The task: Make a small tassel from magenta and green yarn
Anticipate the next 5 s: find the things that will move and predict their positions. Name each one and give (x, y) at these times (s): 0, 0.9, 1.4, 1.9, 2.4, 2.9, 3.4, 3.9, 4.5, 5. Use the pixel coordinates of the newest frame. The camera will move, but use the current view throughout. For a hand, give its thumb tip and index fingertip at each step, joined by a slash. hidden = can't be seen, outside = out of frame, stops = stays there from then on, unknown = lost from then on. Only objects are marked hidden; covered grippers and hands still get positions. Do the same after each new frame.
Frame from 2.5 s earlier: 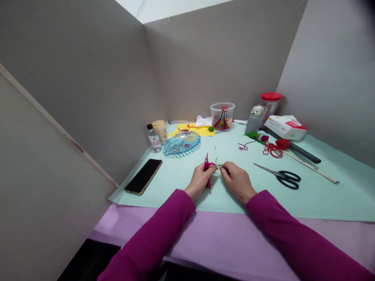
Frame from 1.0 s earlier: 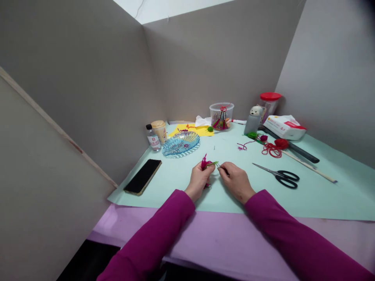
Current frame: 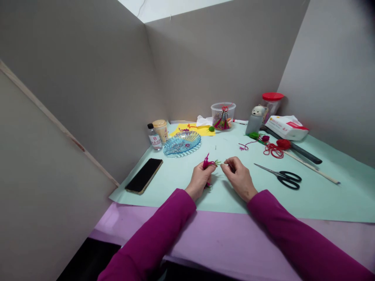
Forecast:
small metal needle: (223, 162) (219, 167) (219, 167) (230, 159) (227, 160) (229, 160) (233, 160) (219, 167) stops
right hand: (224, 165)/(226, 168) (220, 170)/(218, 174) (219, 170)/(219, 175) (229, 162)/(229, 169) (223, 165)/(226, 170) (226, 164)/(225, 166) (231, 161)/(232, 161) (221, 170)/(220, 174) stops

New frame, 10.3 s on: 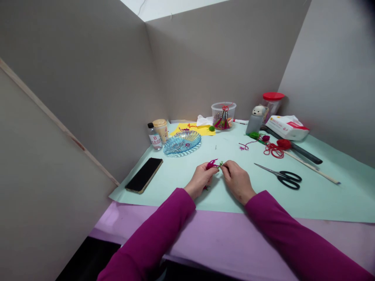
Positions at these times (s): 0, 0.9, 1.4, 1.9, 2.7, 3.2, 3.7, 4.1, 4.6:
small metal needle: (221, 164) (226, 161) (233, 158) (221, 166) (220, 167) (222, 164) (219, 166) stops

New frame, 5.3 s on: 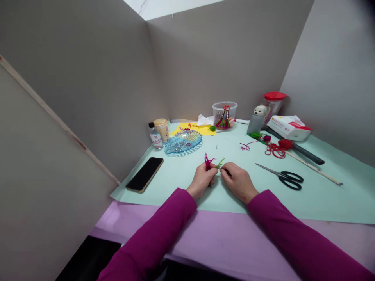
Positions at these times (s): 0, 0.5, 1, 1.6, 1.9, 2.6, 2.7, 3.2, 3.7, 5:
small metal needle: (221, 167) (225, 162) (219, 168) (222, 166) (232, 159) (220, 168) (220, 168) (220, 167) (220, 168) (220, 164)
right hand: (223, 170)/(222, 174) (228, 165)/(227, 170) (222, 171)/(220, 175) (223, 169)/(222, 172) (233, 162)/(232, 167) (221, 171)/(220, 174) (222, 171)/(221, 174) stops

